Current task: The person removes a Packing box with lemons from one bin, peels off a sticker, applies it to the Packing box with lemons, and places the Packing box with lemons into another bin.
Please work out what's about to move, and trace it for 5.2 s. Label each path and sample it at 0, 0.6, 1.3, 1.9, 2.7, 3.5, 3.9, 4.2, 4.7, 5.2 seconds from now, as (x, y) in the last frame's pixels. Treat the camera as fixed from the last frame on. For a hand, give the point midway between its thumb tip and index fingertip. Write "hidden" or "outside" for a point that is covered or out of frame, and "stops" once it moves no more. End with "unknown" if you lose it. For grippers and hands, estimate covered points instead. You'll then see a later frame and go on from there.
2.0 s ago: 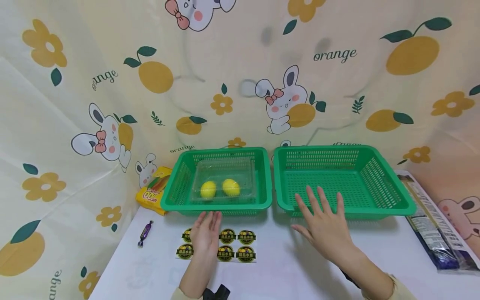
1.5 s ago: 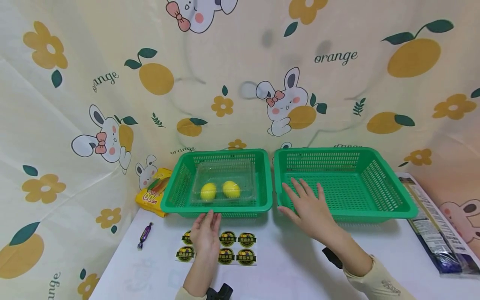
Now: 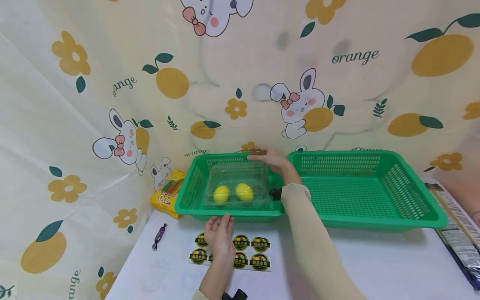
clear plastic box with lemons: (237, 185) (237, 183) (226, 189) (224, 189) (227, 174) (260, 168) (284, 210) (308, 249) (318, 271) (323, 271)
right hand: (254, 154) (256, 155) (248, 169) (248, 176) (255, 156) (297, 147) (323, 181) (347, 215) (355, 239) (354, 238)

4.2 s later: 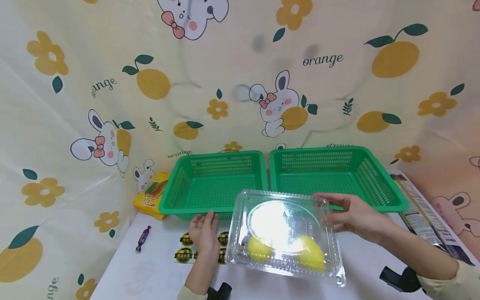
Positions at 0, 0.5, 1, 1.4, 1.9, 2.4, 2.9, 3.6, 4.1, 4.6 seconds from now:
clear plastic box with lemons: (285, 236) (296, 257) (301, 257) (302, 257) (300, 256) stops
sheet of round stickers: (215, 248) (215, 248) (215, 248) (215, 248) (215, 248) (215, 248) (213, 247) (216, 250) (206, 239) (194, 225)
round black and gold sticker: (186, 239) (186, 239) (186, 239) (186, 239) (186, 239) (186, 239) (188, 238) (189, 242) (175, 227) (165, 212)
left hand: (212, 211) (211, 212) (211, 212) (211, 212) (211, 211) (210, 212) (187, 226) (187, 237) (173, 228) (163, 211)
right hand: (320, 203) (328, 226) (328, 226) (328, 226) (328, 227) (334, 223) (334, 220) (336, 220) (332, 218) (324, 216)

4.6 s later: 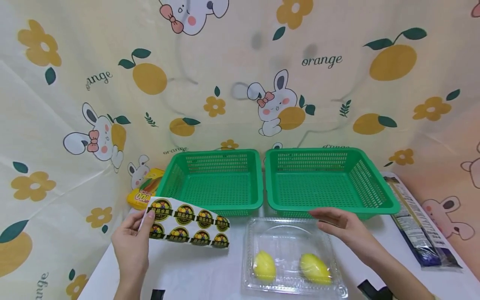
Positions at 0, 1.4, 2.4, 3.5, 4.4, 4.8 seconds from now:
sheet of round stickers: (189, 223) (284, 203) (300, 214) (304, 218) (298, 225) (292, 224)
round black and gold sticker: (160, 209) (257, 196) (274, 207) (274, 211) (284, 204) (289, 198)
left hand: (158, 208) (260, 203) (275, 211) (275, 213) (275, 217) (269, 217)
right hand: (318, 217) (271, 208) (275, 211) (281, 215) (296, 201) (304, 195)

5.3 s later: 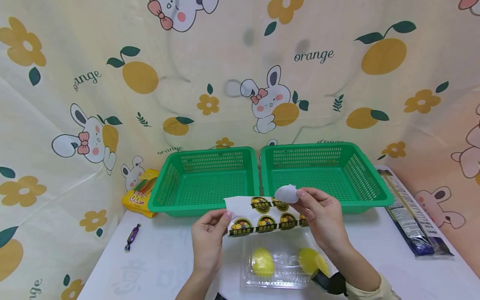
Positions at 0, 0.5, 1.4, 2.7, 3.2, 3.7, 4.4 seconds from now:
sheet of round stickers: (270, 215) (194, 233) (200, 237) stops
round black and gold sticker: (287, 194) (289, 197) (299, 201) (301, 207) (300, 208) (297, 210) (292, 210)
left hand: (234, 212) (150, 226) (170, 227) (187, 213) (239, 205) (287, 217) (299, 212)
right hand: (302, 193) (303, 193) (314, 199) (316, 205) (315, 206) (311, 207) (303, 214)

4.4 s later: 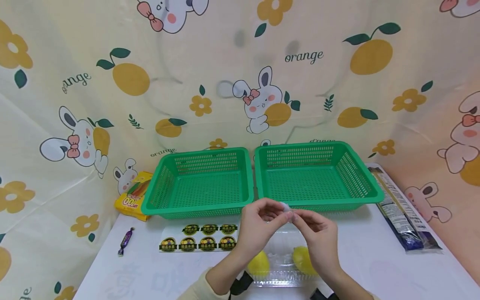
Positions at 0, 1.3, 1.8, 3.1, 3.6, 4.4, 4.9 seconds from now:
round black and gold sticker: (286, 209) (281, 219) (280, 218) (280, 237) stops
left hand: (293, 211) (281, 213) (280, 216) (275, 238) stops
right hand: (297, 213) (293, 211) (293, 214) (292, 235) stops

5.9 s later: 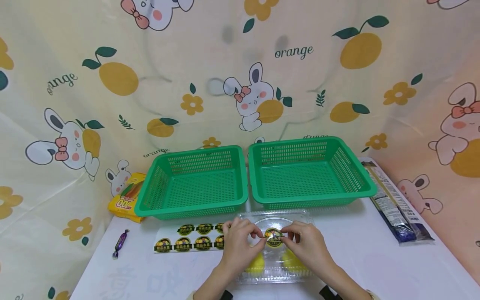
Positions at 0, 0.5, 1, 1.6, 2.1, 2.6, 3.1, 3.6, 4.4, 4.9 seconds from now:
clear plastic box with lemons: (274, 247) (274, 247) (274, 247) (274, 247) (274, 247) (278, 243) (279, 244) (279, 244) (280, 245) (284, 236)
round black and gold sticker: (273, 238) (273, 238) (273, 239) (273, 238) (276, 235) (276, 235) (276, 235) (276, 235) (277, 237) (279, 225)
left hand: (268, 238) (267, 236) (267, 233) (272, 236) (252, 230) (246, 229) (247, 231) (247, 231) (247, 233) (247, 221)
right hand: (285, 237) (285, 235) (287, 231) (282, 240) (304, 238) (313, 224) (335, 205) (359, 196) stops

